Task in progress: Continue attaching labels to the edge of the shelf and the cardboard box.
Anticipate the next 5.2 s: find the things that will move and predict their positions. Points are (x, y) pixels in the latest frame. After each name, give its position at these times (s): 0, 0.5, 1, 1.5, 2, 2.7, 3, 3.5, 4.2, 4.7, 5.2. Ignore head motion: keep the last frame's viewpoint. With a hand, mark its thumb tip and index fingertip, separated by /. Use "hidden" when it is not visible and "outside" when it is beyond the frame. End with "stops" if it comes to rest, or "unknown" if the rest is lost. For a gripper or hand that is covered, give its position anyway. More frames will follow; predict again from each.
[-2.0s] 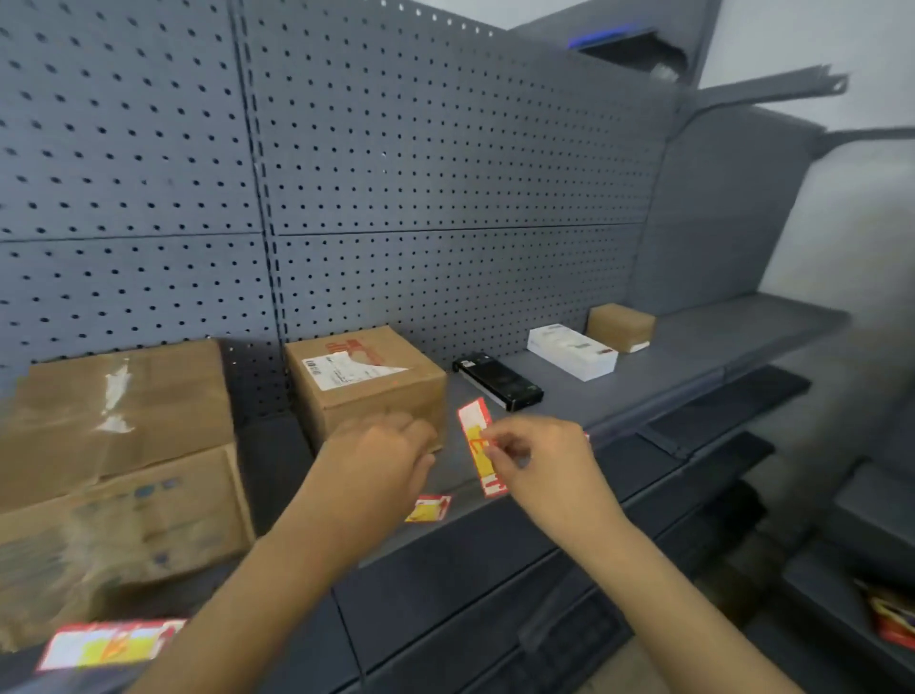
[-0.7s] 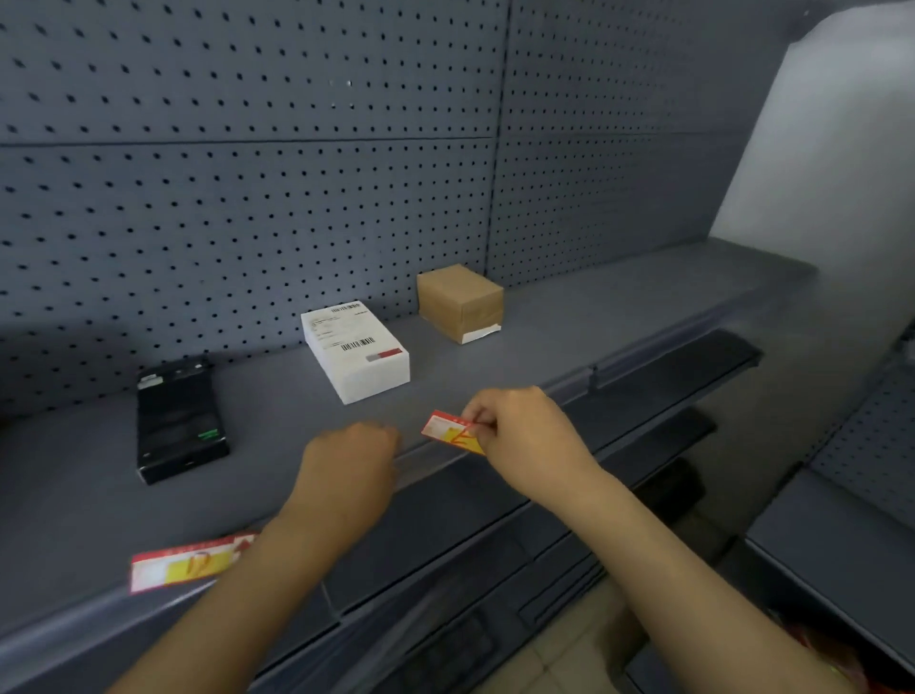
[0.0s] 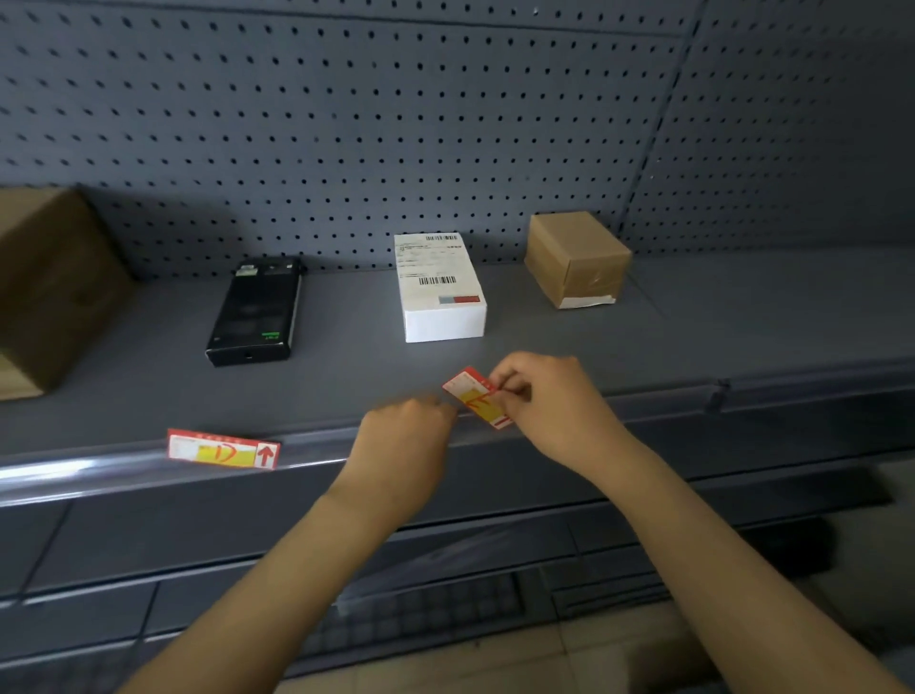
red and yellow label E: (478, 396) (462, 398) (456, 417) (468, 419) stops
left hand: (431, 425)/(450, 407) (429, 441)/(452, 418) (412, 439)/(429, 407) (38, 582)/(53, 535) unknown
right hand: (494, 397)/(488, 390) (479, 393)/(473, 388) (475, 402)/(458, 377) (157, 558)/(142, 521) outside outside outside outside outside outside outside

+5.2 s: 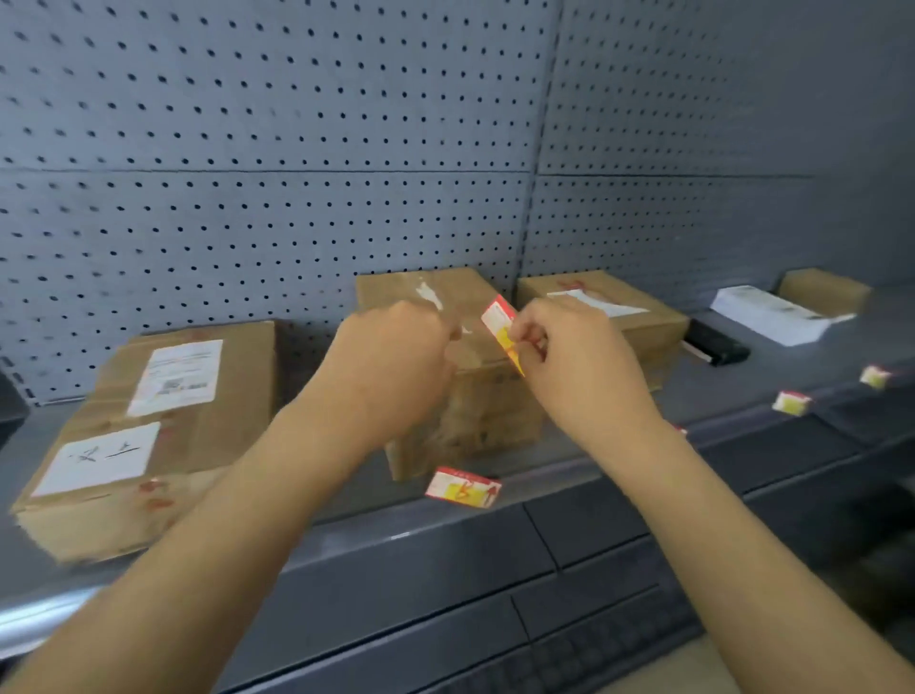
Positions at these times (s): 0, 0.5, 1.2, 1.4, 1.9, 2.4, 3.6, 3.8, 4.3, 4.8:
red and yellow label F: (505, 332) outside outside outside outside outside outside outside outside outside
left hand: (447, 343)/(454, 323) (884, 398)/(869, 372) outside outside outside outside outside outside outside outside
right hand: (525, 340)/(509, 336) outside outside outside outside outside outside outside outside outside

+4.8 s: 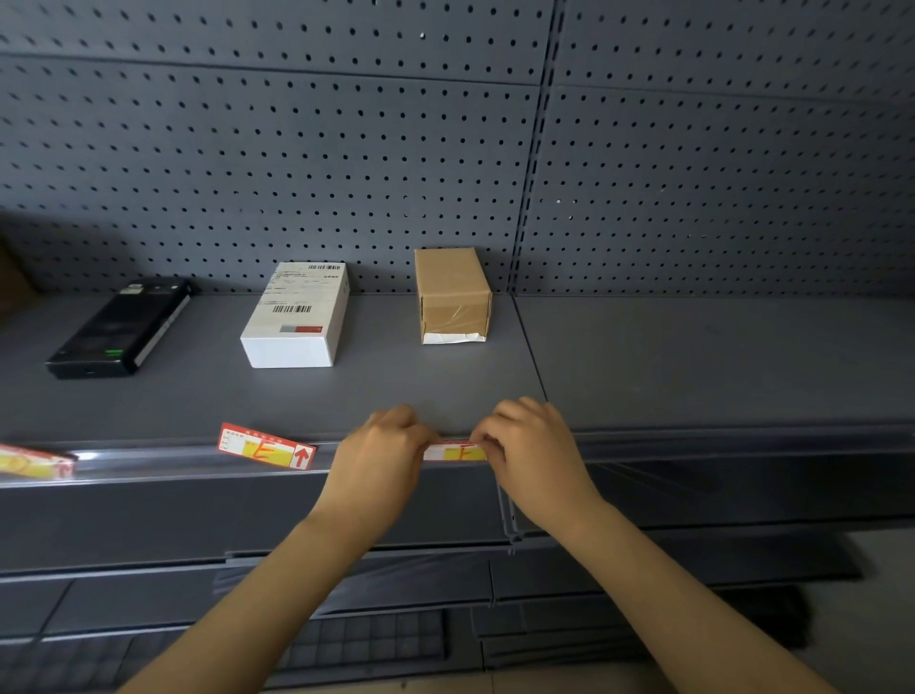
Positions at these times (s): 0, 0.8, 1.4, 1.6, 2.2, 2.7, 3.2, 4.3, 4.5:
red and yellow label E: (267, 446) (267, 446) (269, 448) (267, 452) (270, 463) (270, 463) (283, 462) stops
red and yellow label D: (34, 462) (34, 462) (34, 462) (34, 462) (34, 462) (34, 462) (34, 462) (7, 476) (17, 473)
left hand: (412, 470)/(431, 456) (388, 484)/(411, 461) (223, 450)/(233, 404) (205, 451)/(230, 440) (203, 490)/(223, 471) (201, 493)/(221, 467) (13, 475)/(35, 441) outside outside
right hand: (484, 443)/(474, 444) (499, 429)/(486, 421) (307, 451)/(301, 433) (290, 456)/(288, 447) (301, 468)/(288, 461) (300, 471)/(285, 460) (124, 476)/(104, 465) (31, 477)/(15, 472) (53, 487)/(24, 473)

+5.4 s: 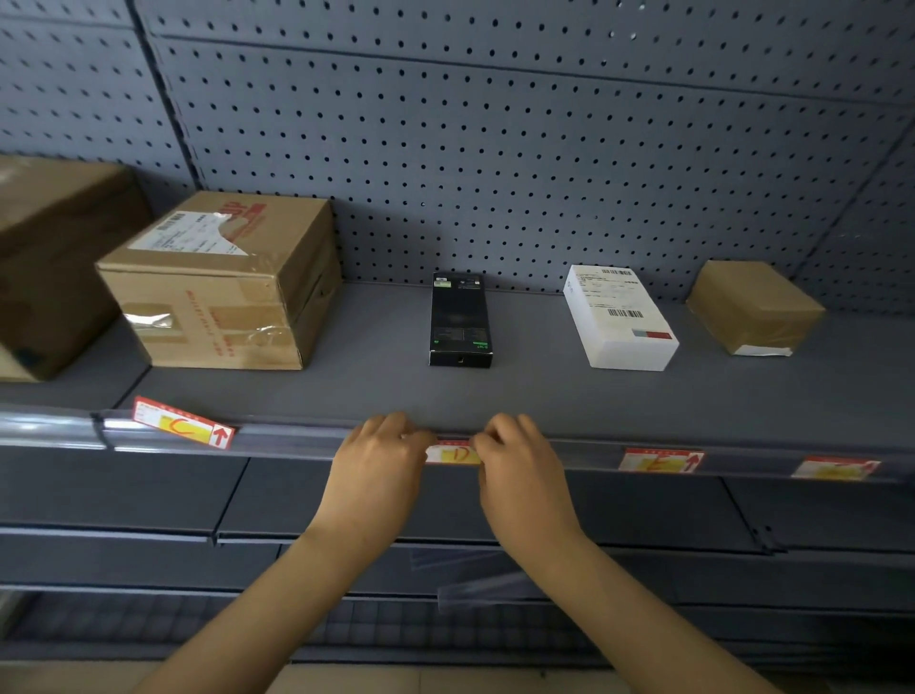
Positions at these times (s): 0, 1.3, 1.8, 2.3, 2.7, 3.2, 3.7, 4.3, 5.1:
red and yellow label D: (453, 452) (481, 452) stops
red and yellow label C: (183, 422) (205, 435) (205, 440) (205, 441) (183, 442) stops
left hand: (400, 480)/(424, 462) (109, 461)/(133, 442) (110, 462)/(130, 444) (117, 494)/(149, 463) (59, 490)/(91, 464) outside outside outside outside
right hand: (482, 489)/(473, 463) (214, 435)/(200, 435) (233, 457)/(212, 440) (234, 462)/(214, 450) (170, 465)/(143, 452) outside outside outside outside

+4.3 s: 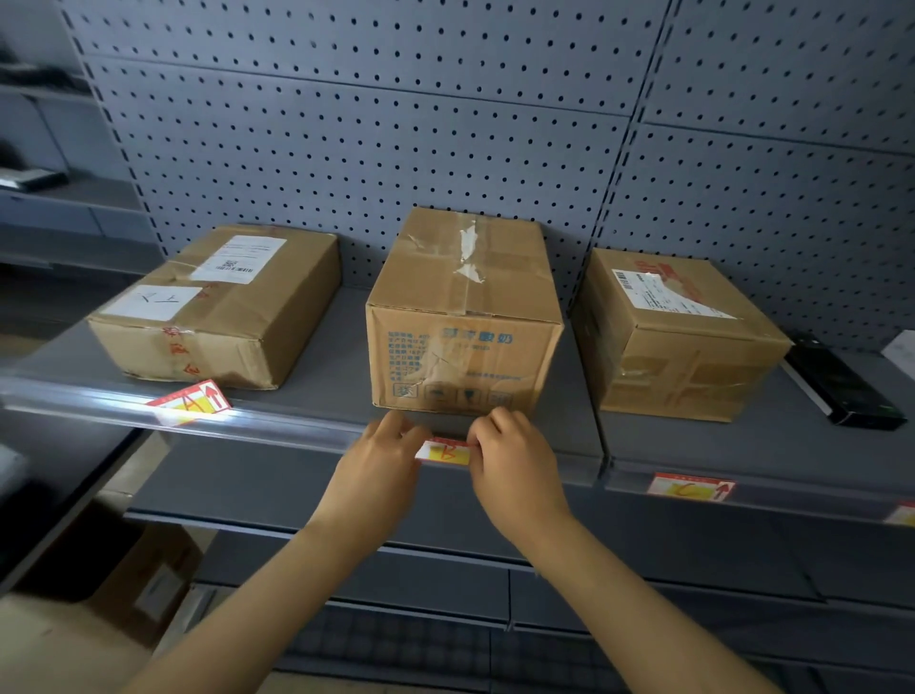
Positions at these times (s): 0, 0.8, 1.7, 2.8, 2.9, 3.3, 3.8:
red and yellow label A: (189, 402) (189, 402) (190, 401) (184, 419) (184, 420) (184, 420) (174, 421)
left hand: (400, 482)/(415, 459) (393, 504)/(417, 464) (134, 428)/(145, 417) (132, 405)/(157, 396) (126, 421)/(146, 414) (115, 448)/(137, 431) (121, 406)/(149, 387)
right hand: (480, 461)/(476, 457) (485, 484)/(467, 461) (231, 412)/(224, 404) (198, 421)/(189, 414) (197, 424)/(188, 415) (206, 440)/(189, 427) (174, 413)/(178, 410)

